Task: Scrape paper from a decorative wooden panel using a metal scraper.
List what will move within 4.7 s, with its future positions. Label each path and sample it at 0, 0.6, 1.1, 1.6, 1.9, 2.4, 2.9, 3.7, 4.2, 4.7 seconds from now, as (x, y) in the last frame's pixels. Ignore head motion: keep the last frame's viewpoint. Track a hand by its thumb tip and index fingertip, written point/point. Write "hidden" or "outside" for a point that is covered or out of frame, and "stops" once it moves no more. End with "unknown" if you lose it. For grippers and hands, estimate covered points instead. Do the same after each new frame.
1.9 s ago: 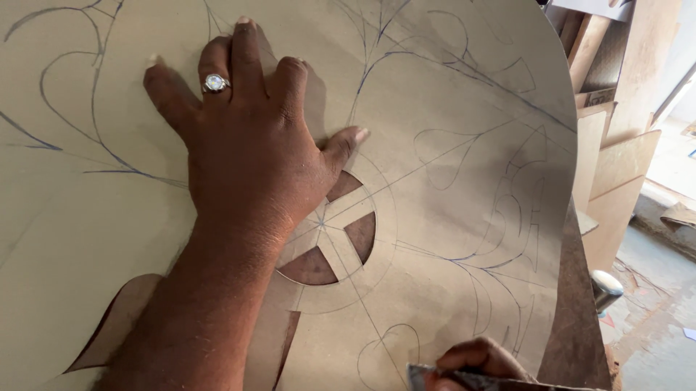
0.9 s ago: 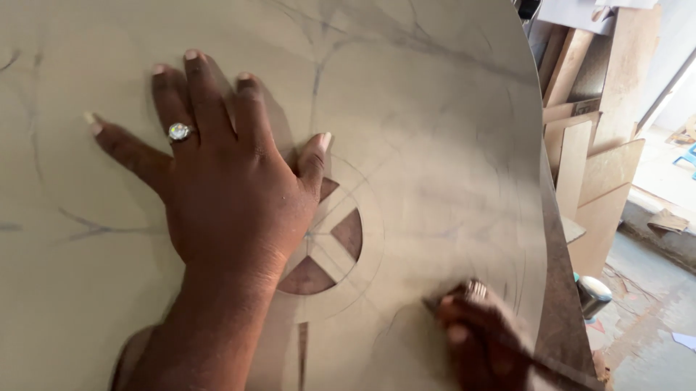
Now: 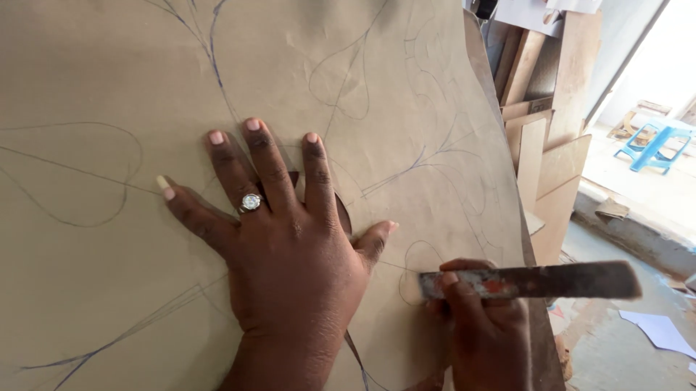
flat metal scraper blade: (527, 282) (506, 274) (506, 267) (506, 270) (505, 272) (508, 275) (507, 277) (509, 283) (510, 288) (504, 290)
left hand: (381, 223)/(304, 133) (374, 227)/(297, 136) (376, 227)/(297, 133) (376, 227)/(289, 134) (377, 227)/(290, 132) (378, 227)/(291, 132) (377, 226)/(290, 130) (378, 228)/(295, 128) (377, 229)/(296, 129) (377, 235)/(300, 134)
right hand: (448, 272)/(441, 267) (433, 269)/(422, 267) (431, 265)/(418, 267) (428, 270)/(417, 270) (428, 270)/(413, 272) (421, 271)/(412, 279) (420, 283)/(411, 282) (416, 288)/(409, 296) (415, 300)/(407, 295) (418, 311)/(407, 302)

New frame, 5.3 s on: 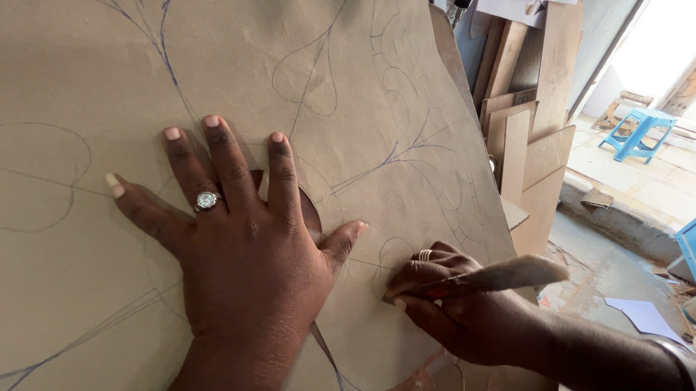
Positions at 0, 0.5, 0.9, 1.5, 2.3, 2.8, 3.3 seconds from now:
flat metal scraper blade: (478, 281) (483, 297) (481, 303) (477, 321) (469, 353) (502, 299) (340, 189)
large round brown paper stencil with drawn patterns: (262, 219) (262, 219) (283, 229) (277, 258) (276, 256) (283, 253) (285, 259)
left hand: (351, 227)/(271, 132) (350, 232)/(276, 131) (364, 231)/(290, 133) (359, 287)/(325, 171) (357, 302)/(339, 212) (353, 297)/(338, 215) (351, 303)/(329, 229)
right hand: (408, 309)/(395, 297) (412, 312)/(399, 306) (439, 323)/(420, 311) (501, 337)/(501, 324) (391, 358)/(385, 346) (386, 300)/(383, 287) (333, 154)/(331, 97)

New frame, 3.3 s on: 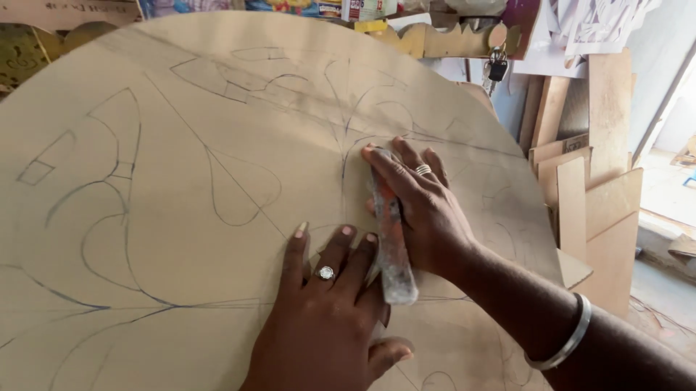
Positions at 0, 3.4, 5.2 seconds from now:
large round brown paper stencil with drawn patterns: (343, 299) hidden (279, 298)

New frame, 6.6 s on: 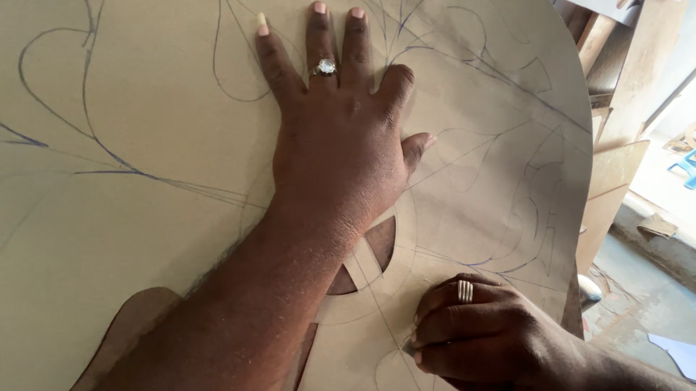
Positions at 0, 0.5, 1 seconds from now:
right hand: (429, 378)/(427, 361) (422, 378)/(428, 365) (482, 381)/(480, 362)

